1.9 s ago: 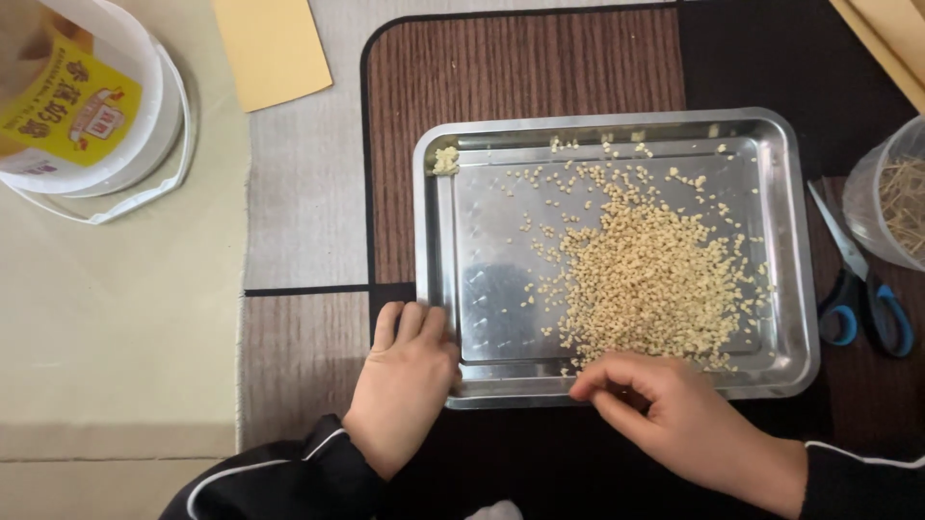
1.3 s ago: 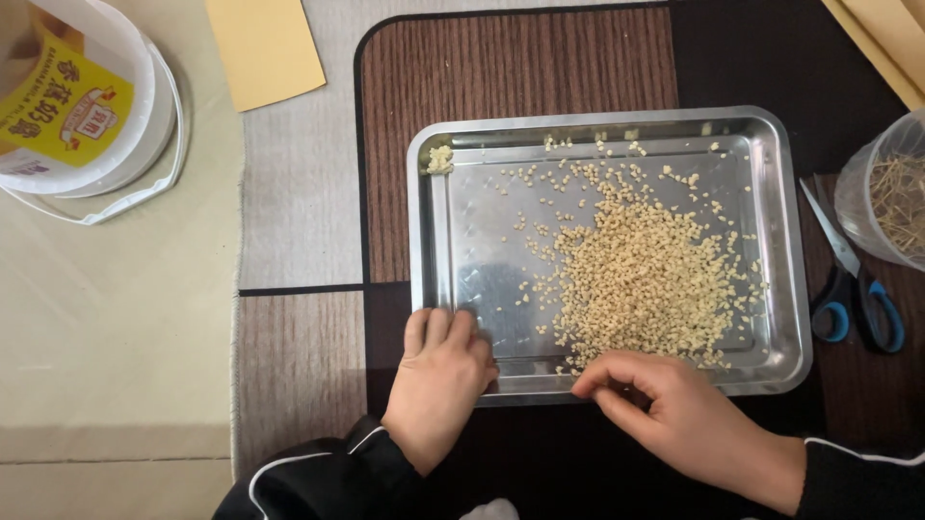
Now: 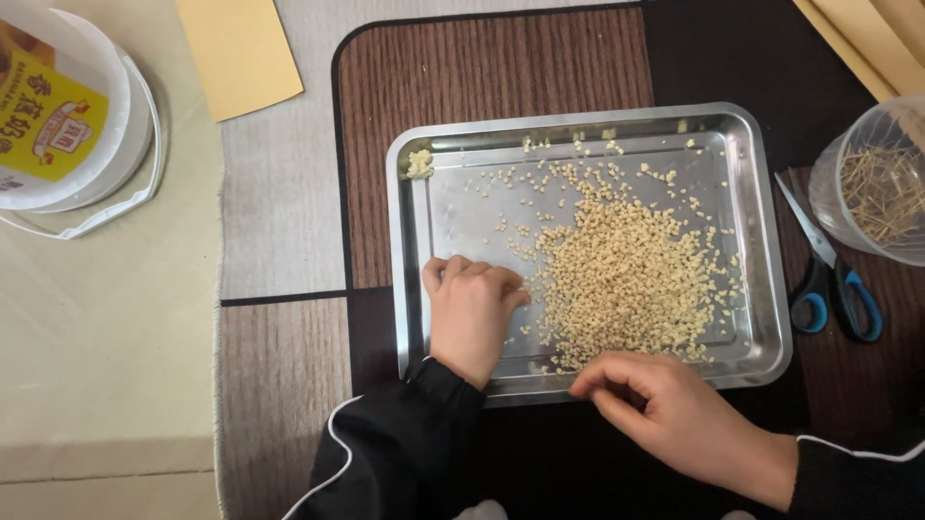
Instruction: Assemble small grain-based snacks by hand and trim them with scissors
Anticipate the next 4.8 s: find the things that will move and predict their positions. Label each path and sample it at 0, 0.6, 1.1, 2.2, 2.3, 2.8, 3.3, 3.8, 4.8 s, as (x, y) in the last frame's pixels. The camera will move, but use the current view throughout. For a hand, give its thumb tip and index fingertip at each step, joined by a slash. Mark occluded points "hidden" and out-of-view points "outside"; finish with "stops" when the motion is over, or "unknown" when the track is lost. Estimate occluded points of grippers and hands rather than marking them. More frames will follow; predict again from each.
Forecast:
pressed grain clump: hidden hidden hidden (549, 287) (550, 287) (552, 288) (556, 291) (561, 284) (569, 280)
left hand: (531, 296)/(517, 287) (527, 296)/(521, 287) (518, 298)/(508, 271) (548, 312)/(540, 278) (550, 311)/(544, 280) (550, 301)/(549, 290) (550, 312)/(545, 283) (558, 304)/(546, 283) (561, 296)/(564, 276)
right hand: (594, 394)/(575, 399) (597, 388)/(577, 392) (604, 340)/(588, 326) (563, 306)/(566, 286) (562, 301)/(565, 288) (562, 293)/(561, 291) (581, 305)/(562, 288) (585, 296)/(566, 277) (591, 302)/(576, 269)

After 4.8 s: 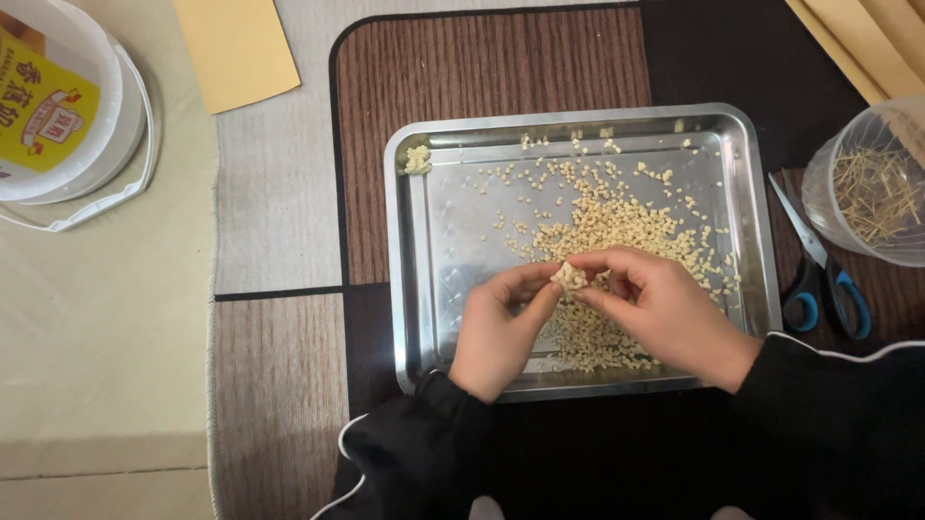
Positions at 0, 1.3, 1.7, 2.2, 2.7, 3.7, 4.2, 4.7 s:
pressed grain clump: (569, 277) (580, 306) (575, 296) (593, 312) (602, 315) (608, 333) (616, 321) (610, 308)
left hand: (561, 292)/(564, 273) (578, 322)/(578, 294) (564, 312)/(563, 285) (567, 309)/(586, 301) (575, 323)/(576, 292) (612, 336)/(632, 323) (626, 327)/(637, 315) (626, 308)/(628, 303)
right hand: (591, 299)/(576, 266) (594, 323)/(577, 298) (599, 324)/(584, 271) (595, 330)/(580, 294) (595, 335)/(578, 290) (635, 348)/(612, 319) (643, 336)/(626, 310) (796, 308)/(811, 279)

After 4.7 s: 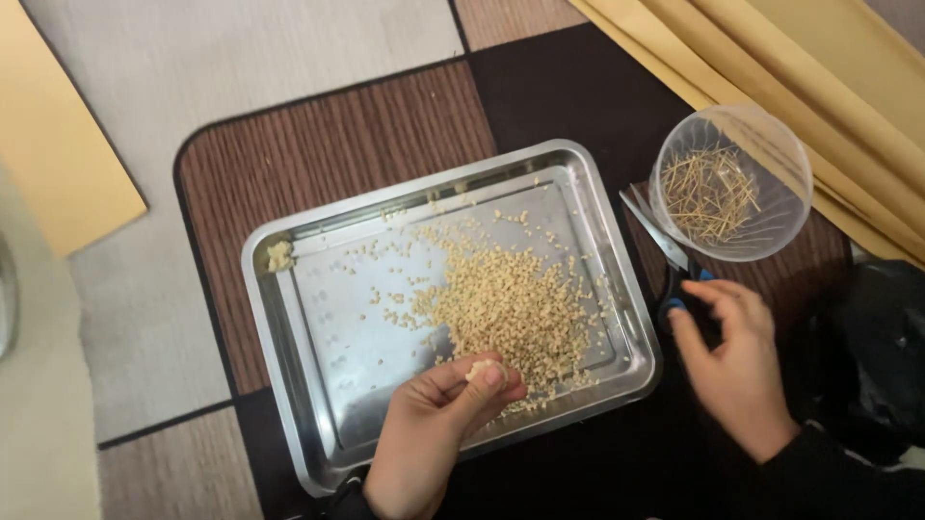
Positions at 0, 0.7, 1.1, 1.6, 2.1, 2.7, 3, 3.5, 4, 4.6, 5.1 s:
black and blue scissors: (679, 261) (698, 284) (599, 413) (536, 420) (530, 426) (538, 424) (540, 432) (692, 312) (672, 306) stops
pressed grain clump: (483, 373) (482, 356) (476, 351) (449, 361) (450, 364) (455, 365) (439, 373) (378, 369) (338, 375) (299, 342) (292, 344)
small grain clump piece: hidden hidden hidden hidden hidden hidden hidden (384, 351) (349, 354) (293, 323) (293, 275)
left hand: (493, 373)/(503, 360) (478, 369)/(476, 331) (464, 364)/(472, 343) (433, 373)/(449, 340) (434, 374)/(454, 342) (432, 373)/(449, 340) (421, 362)/(435, 344) (361, 352)/(377, 332) (313, 368)/(336, 341) (271, 340)/(289, 309) (282, 340)/(300, 315)
right hand: (671, 318)/(680, 288) (695, 339)/(716, 294) (632, 496)/(632, 399) (565, 510)/(553, 398) (561, 512)/(547, 405) (572, 490)/(552, 404) (578, 495)/(556, 412) (698, 370)/(718, 312) (379, 376)/(382, 362) (282, 332)/(292, 328) (290, 276)/(289, 276)

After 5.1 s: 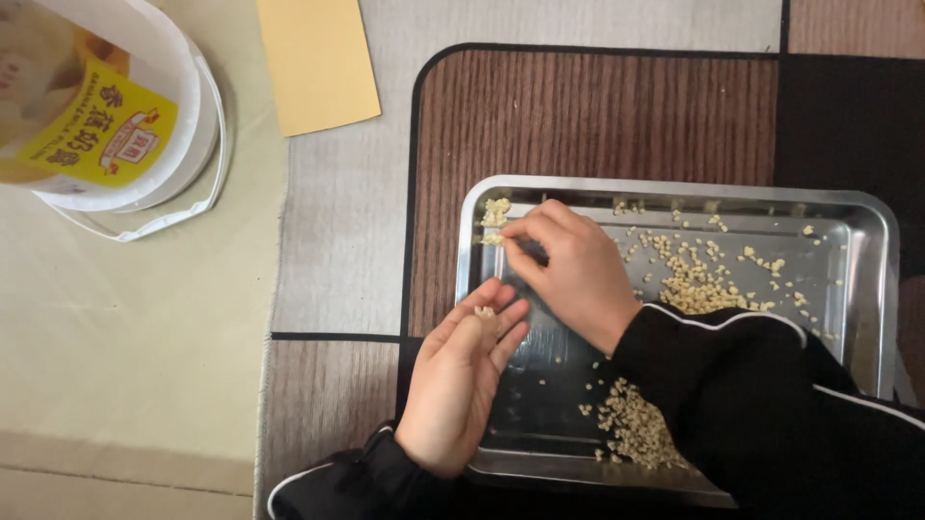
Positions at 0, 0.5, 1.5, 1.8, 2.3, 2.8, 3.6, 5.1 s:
pile of loose grains: (691, 299) (691, 299) (691, 299) (691, 299) (691, 299) (691, 299) (706, 368) (713, 403)
pressed grain clump: (484, 312) (490, 292) (497, 240) stops
left hand: (490, 310)/(500, 285) (501, 310)/(485, 277) (501, 255)/(505, 246) (500, 244)/(497, 247) (509, 270)/(516, 259) (576, 320)/(560, 270) (702, 343)/(672, 254) (614, 352)/(623, 302)
right hand: (510, 242)/(506, 241) (516, 237)/(517, 235) (619, 493)/(615, 495) (628, 509)/(624, 511) (704, 499)/(691, 490) (842, 476)/(829, 439) (794, 388)/(827, 318) (712, 330)/(677, 286)

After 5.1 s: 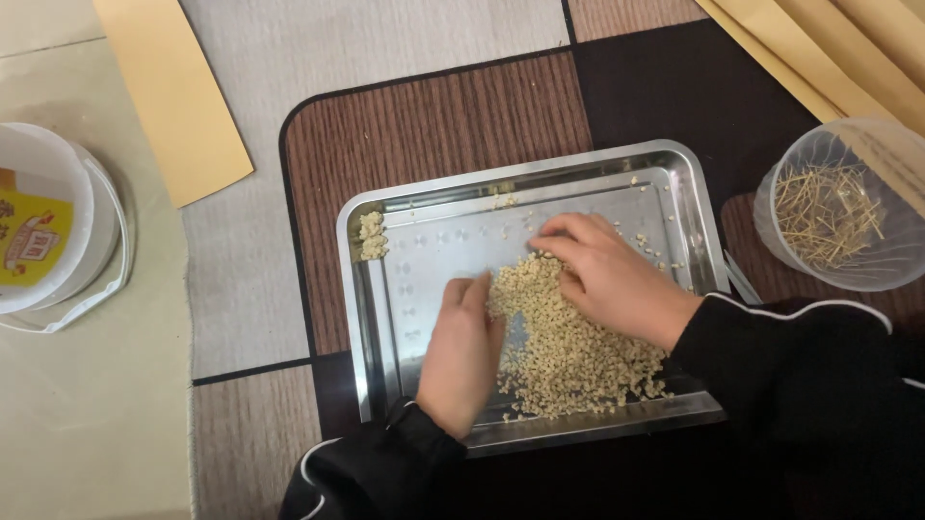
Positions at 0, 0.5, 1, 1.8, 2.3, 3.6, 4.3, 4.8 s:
pile of loose grains: (571, 339) (565, 342) (593, 318) stops
pressed grain clump: hidden (516, 286) (535, 305) (577, 350) (586, 360) (579, 366) stops
left hand: (492, 319)/(491, 274) (514, 305)/(508, 271) (535, 322)/(526, 293) (571, 358)/(574, 329) (563, 379)/(580, 337) (561, 371)/(542, 326) (573, 368)/(583, 348) (566, 374)/(576, 350)
right hand: (562, 278)/(527, 248) (537, 296)/(516, 280) (555, 319)/(533, 285) (588, 396)/(576, 329) (592, 379)/(579, 339) (580, 377)/(570, 349) (587, 382)/(567, 348) (600, 394)/(562, 330)

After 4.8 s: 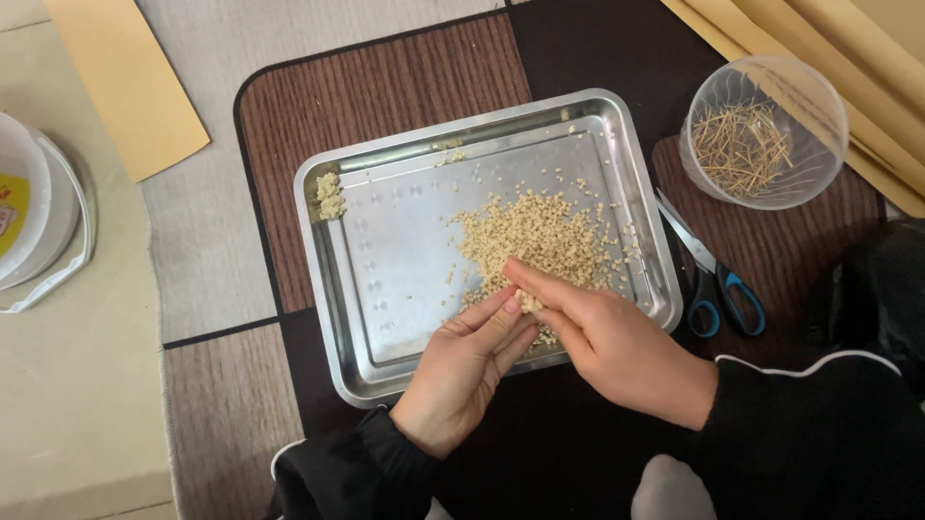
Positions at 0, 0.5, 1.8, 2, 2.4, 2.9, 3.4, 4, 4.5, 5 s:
pressed grain clump: (528, 300) (523, 308) (542, 293) (544, 290) (550, 293) (537, 300) (532, 306) (508, 294) (498, 305) (511, 298)
left hand: (514, 308)/(525, 289) (515, 307)/(531, 281) (522, 305)/(518, 283) (514, 294)/(513, 270) (523, 299)/(524, 300) (532, 304)/(543, 280) (523, 306)/(543, 295) (502, 295)/(517, 287) (514, 307)/(513, 297) (504, 299)/(522, 287)
right hand: (542, 318)/(506, 264) (530, 312)/(498, 281) (539, 311)/(532, 284) (548, 307)/(539, 276) (559, 308)/(542, 277) (546, 319)/(531, 275) (539, 322)/(524, 280) (684, 297)/(682, 267) (613, 311)/(598, 293) (702, 296)/(701, 276)

